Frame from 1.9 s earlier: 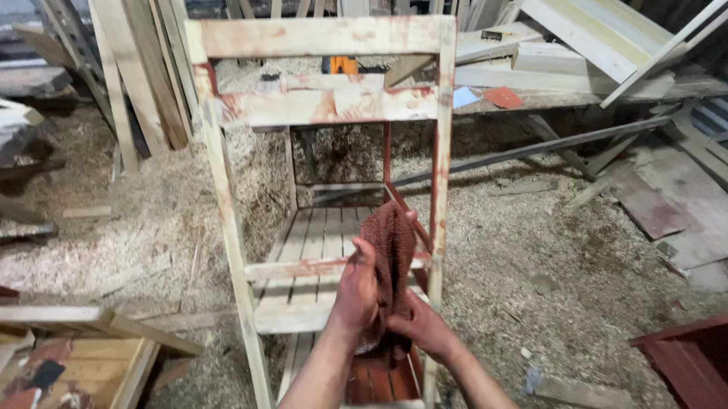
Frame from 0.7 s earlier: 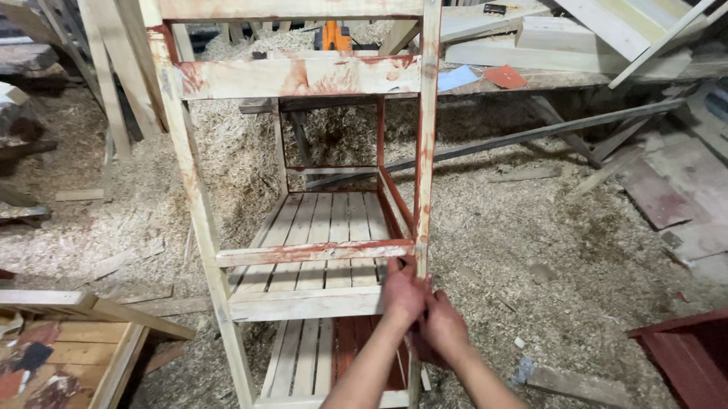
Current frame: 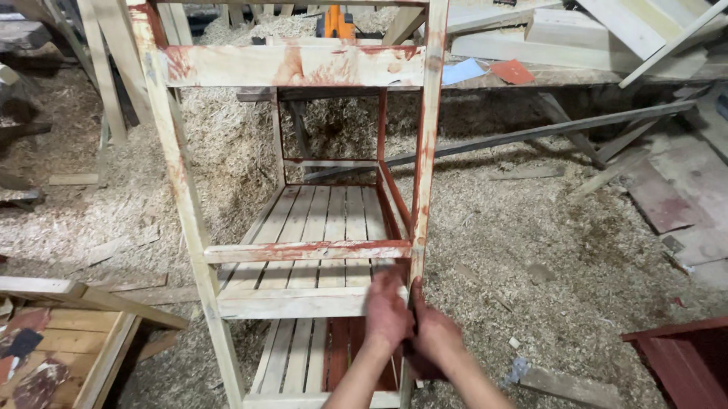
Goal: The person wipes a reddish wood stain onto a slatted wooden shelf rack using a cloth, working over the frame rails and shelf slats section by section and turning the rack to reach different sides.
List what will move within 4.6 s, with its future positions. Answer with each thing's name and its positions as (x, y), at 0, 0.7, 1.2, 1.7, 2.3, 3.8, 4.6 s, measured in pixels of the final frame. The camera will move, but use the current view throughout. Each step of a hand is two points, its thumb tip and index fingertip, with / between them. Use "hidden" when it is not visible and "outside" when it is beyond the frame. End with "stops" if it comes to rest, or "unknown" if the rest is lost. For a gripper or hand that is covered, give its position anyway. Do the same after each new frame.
reddish-brown stained cloth: (416, 347) (415, 354) (397, 366) (389, 355) (403, 367) (279, 335) (227, 344)
left hand: (397, 280)/(395, 267) (417, 292)/(408, 287) (388, 279)/(368, 260) (413, 301)/(412, 290) (413, 326)/(425, 311) (201, 306)/(197, 292) (156, 309)/(132, 272)
right hand: (411, 333)/(422, 281) (399, 328)/(406, 313) (390, 341)/(424, 292) (386, 334)/(396, 316) (387, 341)/(391, 331) (338, 316)/(334, 306) (254, 310)/(249, 317)

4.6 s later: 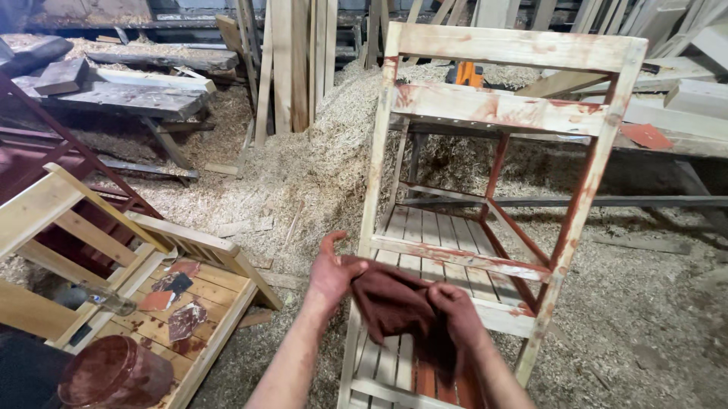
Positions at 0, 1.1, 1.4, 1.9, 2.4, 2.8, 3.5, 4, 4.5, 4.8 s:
reddish-brown stained cloth: (404, 309) (359, 314) (354, 311) (378, 308) (362, 340) (379, 286) (394, 296) (399, 291) (386, 295) (390, 303)
left hand: (361, 267)/(343, 237) (365, 306)/(357, 298) (355, 303)/(356, 302) (367, 244)/(357, 246) (365, 246)/(361, 243) stops
right hand: (427, 288)/(421, 293) (347, 274)/(375, 265) (346, 275)/(361, 258) (362, 282)/(361, 279) (353, 321)/(352, 304) (395, 255)/(382, 262) (368, 278)/(373, 268) (373, 275)/(374, 272) (367, 273)/(367, 270) (369, 276)/(369, 277)

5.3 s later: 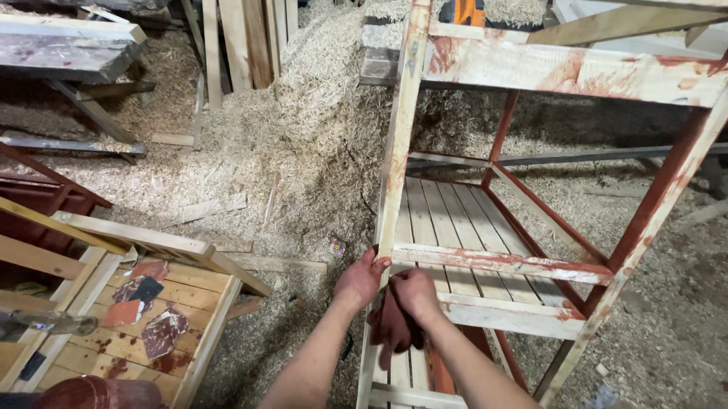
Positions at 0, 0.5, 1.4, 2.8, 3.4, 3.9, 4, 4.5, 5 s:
reddish-brown stained cloth: (395, 320) (403, 335) (415, 330) (386, 313) (384, 310) (385, 322) (387, 324) (376, 321) (376, 330)
left hand: (389, 256)/(378, 247) (389, 254)/(381, 245) (388, 257)/(376, 246) (387, 289)/(382, 281) (391, 235)/(382, 238) stops
right hand: (392, 275)/(395, 276) (393, 292)/(389, 295) (391, 296)/(389, 292) (397, 269)/(394, 264) (393, 262)/(386, 270) (395, 281)/(393, 262) (399, 286)/(396, 263) (388, 279)/(387, 263) (391, 278)/(382, 277)

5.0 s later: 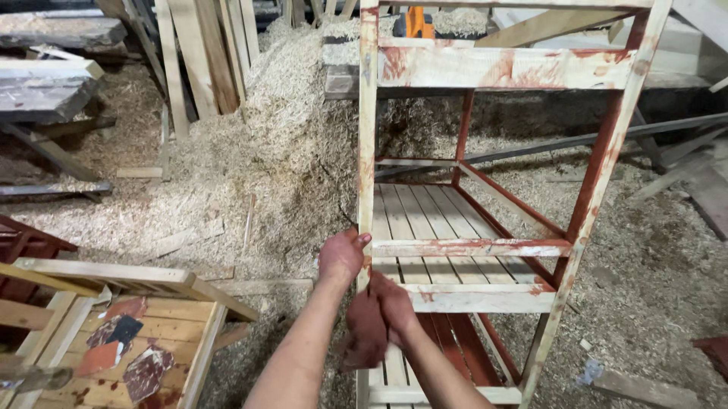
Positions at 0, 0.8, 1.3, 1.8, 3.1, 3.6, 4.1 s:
reddish-brown stained cloth: (365, 327) (390, 295) (385, 275) (371, 281) (385, 292) (373, 287) (384, 279)
left hand: (369, 234)/(361, 239) (370, 234)/(366, 231) (368, 232)/(363, 237) (377, 192)/(367, 192) (376, 189)/(365, 191) (375, 192)/(363, 194) (373, 191)/(357, 194)
right hand: (374, 275)/(365, 275) (401, 249)/(403, 231) (376, 231)/(368, 229) (376, 230)/(368, 237) (385, 247)/(382, 235) (371, 231)/(368, 214) (375, 238)/(374, 243)

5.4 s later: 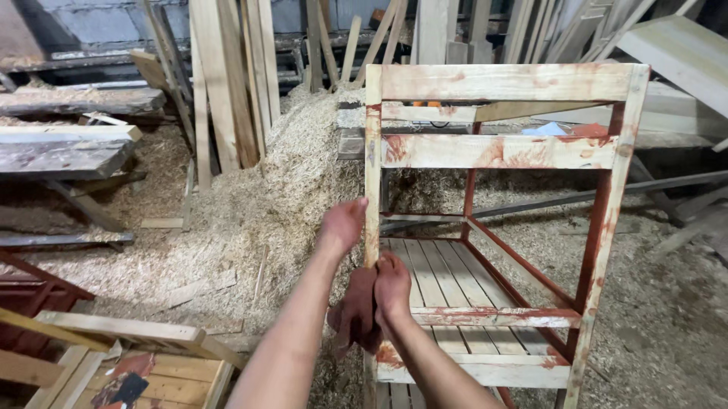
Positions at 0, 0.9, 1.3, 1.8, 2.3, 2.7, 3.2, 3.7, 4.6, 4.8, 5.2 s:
reddish-brown stained cloth: (357, 309) (366, 264) (366, 240) (366, 235) (371, 251) (373, 328) (364, 323) (367, 273) (383, 381) (394, 396) (432, 400)
left hand: (368, 196)/(367, 205) (375, 170)/(362, 160) (376, 169)/(363, 159) (373, 167)/(366, 167) (373, 167)/(369, 164) (374, 166)/(371, 168) (370, 169)/(373, 171) (369, 167)/(370, 169) (360, 183)/(358, 184) (346, 264)/(343, 278) outside/(429, 354)
right hand: (381, 250)/(377, 242) (373, 190)/(371, 194) (370, 182)/(376, 163) (382, 160)/(372, 172) (370, 200)/(367, 176) (373, 287)/(365, 277) (377, 260)/(366, 266) (375, 214)/(365, 206) (383, 351)/(376, 327) (394, 368)/(390, 344) (442, 363)/(419, 355)

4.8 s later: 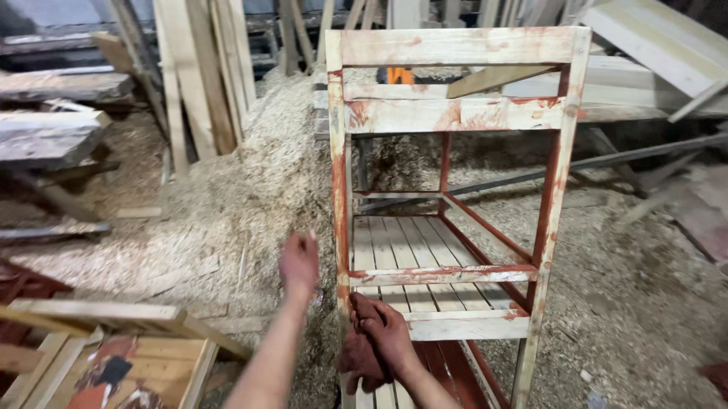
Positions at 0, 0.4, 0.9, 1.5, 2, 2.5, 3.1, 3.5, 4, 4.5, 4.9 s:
reddish-brown stained cloth: (364, 347) (398, 347) (400, 343) (370, 369) outside outside outside outside outside outside outside
left hand: (314, 226)/(312, 240) (425, 372)/(396, 306) (404, 371)/(387, 306) (385, 385)/(365, 350) outside outside outside outside outside outside outside
right hand: (364, 322)/(360, 302) (408, 314)/(387, 309) (402, 320)/(394, 310) (377, 351)/(375, 349) outside/(415, 401) outside outside outside outside outside outside

